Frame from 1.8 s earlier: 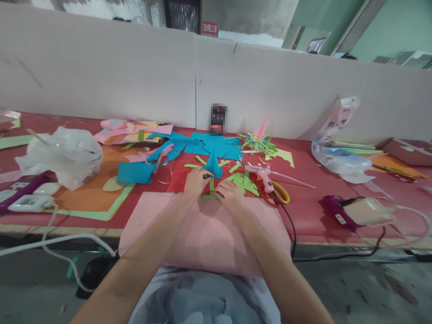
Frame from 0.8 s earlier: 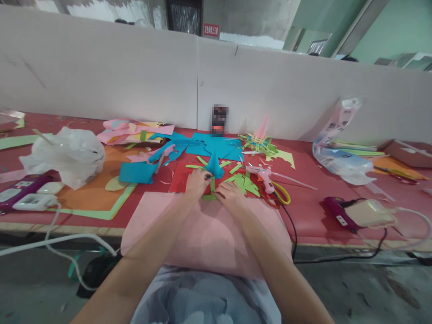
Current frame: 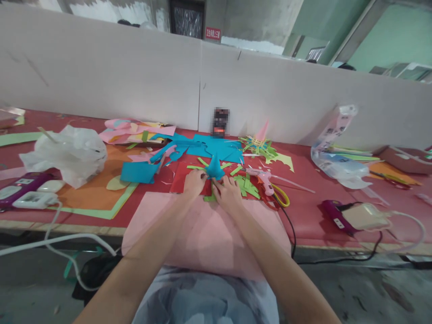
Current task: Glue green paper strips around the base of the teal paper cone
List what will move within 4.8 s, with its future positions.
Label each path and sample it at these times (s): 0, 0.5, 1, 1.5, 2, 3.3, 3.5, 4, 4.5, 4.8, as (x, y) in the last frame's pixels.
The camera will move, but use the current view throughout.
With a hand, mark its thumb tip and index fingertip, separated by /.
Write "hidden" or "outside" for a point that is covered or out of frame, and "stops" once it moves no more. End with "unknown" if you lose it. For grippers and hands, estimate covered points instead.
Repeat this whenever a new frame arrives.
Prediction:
green paper strip: (213, 188) (213, 189) (213, 189) (213, 189) (214, 187) (197, 180) (197, 180) hidden hidden hidden
left hand: (207, 175)/(207, 176) (206, 175)/(207, 177) (206, 175)/(206, 177) (206, 175)/(207, 177) (222, 151)/(218, 152) (224, 183)/(225, 185) (221, 187)/(225, 193) (213, 179)/(217, 178) (220, 183)/(223, 182) (221, 183)/(222, 184)
right hand: (214, 186)/(213, 179) (215, 186)/(212, 180) (216, 186)/(213, 178) (216, 185)/(214, 179) (249, 174)/(243, 170) (246, 175)/(240, 172) (244, 175)/(239, 172) (237, 176)/(233, 173) (234, 174)/(229, 177) (234, 173)/(229, 175)

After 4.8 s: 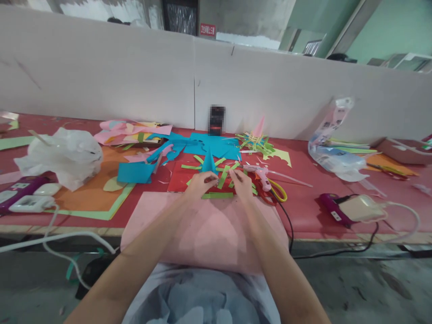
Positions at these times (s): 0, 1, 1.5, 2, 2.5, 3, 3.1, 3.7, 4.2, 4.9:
pink glue gun: (261, 175) (260, 172) (257, 166) (233, 171) (232, 170) (232, 170) (232, 170) (231, 169) (241, 166) (259, 174)
green paper strip: (223, 176) (202, 170) (201, 174) (200, 175) (201, 174) (202, 175) (202, 175) (201, 174) (201, 175) (209, 170)
left hand: (218, 181)/(219, 181) (199, 172)/(200, 173) (198, 174)/(200, 174) (197, 173)/(199, 173) (198, 173)/(200, 174) (199, 174)/(201, 174) (199, 173)/(201, 174) (199, 174)/(201, 174) (198, 173)/(200, 173) (207, 171)/(207, 172)
right hand: (231, 170)/(226, 173) (261, 176)/(267, 178) (255, 171)/(259, 171) (231, 180)/(238, 174) (232, 181)/(238, 175) (233, 180)/(237, 175) (233, 180)/(237, 175) (233, 180)/(237, 173) (239, 175)/(248, 170) (236, 171)/(231, 174)

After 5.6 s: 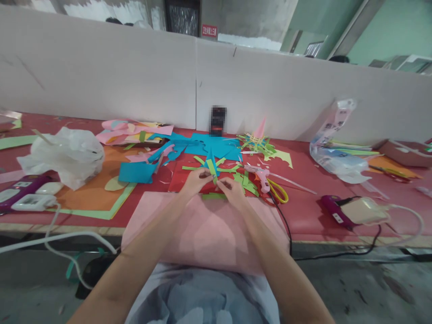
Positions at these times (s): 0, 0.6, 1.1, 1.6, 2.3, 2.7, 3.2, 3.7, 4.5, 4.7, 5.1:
green paper strip: (212, 169) (211, 169) (212, 168) (212, 171) (209, 169) (208, 175) (210, 180) (211, 182) stops
left hand: (215, 176)/(211, 177) (213, 170)/(209, 174) (219, 177)/(215, 178) (210, 171)/(208, 170) (215, 178)/(214, 178) (208, 169)/(204, 170) (208, 175)/(208, 174) stops
right hand: (218, 182)/(217, 187) (223, 178)/(223, 177) (221, 182)/(216, 181) (216, 184)/(213, 185) (215, 185)/(212, 186) (213, 187)/(212, 188) (210, 189)/(210, 190) (210, 189)/(211, 190) (211, 189)/(211, 190) (211, 190)/(211, 190) (218, 182)/(214, 179)

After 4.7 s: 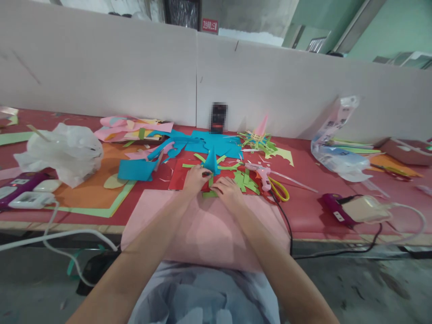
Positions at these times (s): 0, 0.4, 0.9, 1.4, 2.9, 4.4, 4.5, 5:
left hand: (211, 175)/(212, 173) (210, 174)/(211, 173) (208, 176)/(210, 174) (208, 175)/(210, 173) (220, 185)/(220, 185) (219, 178)/(218, 179) (217, 176)/(216, 177) (223, 181)/(222, 183)
right hand: (212, 188)/(211, 188) (219, 180)/(214, 177) (214, 185)/(210, 179) (214, 186)/(210, 179) (249, 169)/(246, 167) unknown

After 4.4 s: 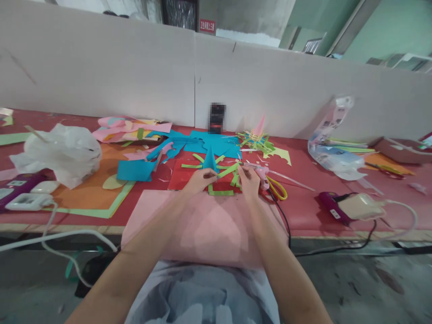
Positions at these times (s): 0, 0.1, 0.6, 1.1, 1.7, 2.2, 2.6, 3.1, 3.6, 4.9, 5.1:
green paper strip: (229, 170) (229, 170) (228, 175) hidden hidden (219, 162) (231, 175) (228, 175) (231, 174) (231, 170) (230, 170)
left hand: (218, 178)/(216, 179) (216, 176)/(215, 177) (221, 181)/(220, 183) (229, 185)/(231, 184) (232, 194)/(233, 187) (213, 164)/(211, 162) (215, 167)/(215, 167) (217, 165)/(209, 156) (210, 161)/(204, 146) (227, 171)/(223, 179) (227, 172)/(223, 178)

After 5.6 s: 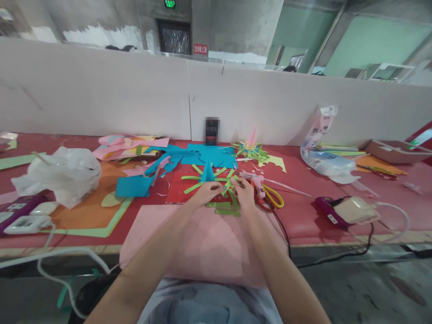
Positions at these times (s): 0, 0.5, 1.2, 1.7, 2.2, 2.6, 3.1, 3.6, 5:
pink glue gun: (257, 183) (257, 183) (257, 179) (258, 179) (233, 177) (230, 179) (229, 178) (229, 178) (248, 172)
green paper strip: (227, 184) (229, 183) (222, 180) (207, 173) (199, 183) stops
left hand: (227, 188)/(223, 195) (227, 193)/(223, 196) (220, 183)/(218, 187) (205, 177)/(204, 180) (197, 185)/(198, 188) (197, 184)/(198, 188) (198, 185)/(198, 188) (198, 185)/(198, 189) (197, 183)/(198, 185)
right hand: (233, 178)/(235, 184) (233, 178)/(232, 182) (259, 179)/(260, 177) (259, 182)/(262, 183) (228, 185)/(237, 180) (231, 189)/(236, 182) (231, 189)/(234, 182) (230, 188)/(234, 182) (242, 178)/(254, 175)

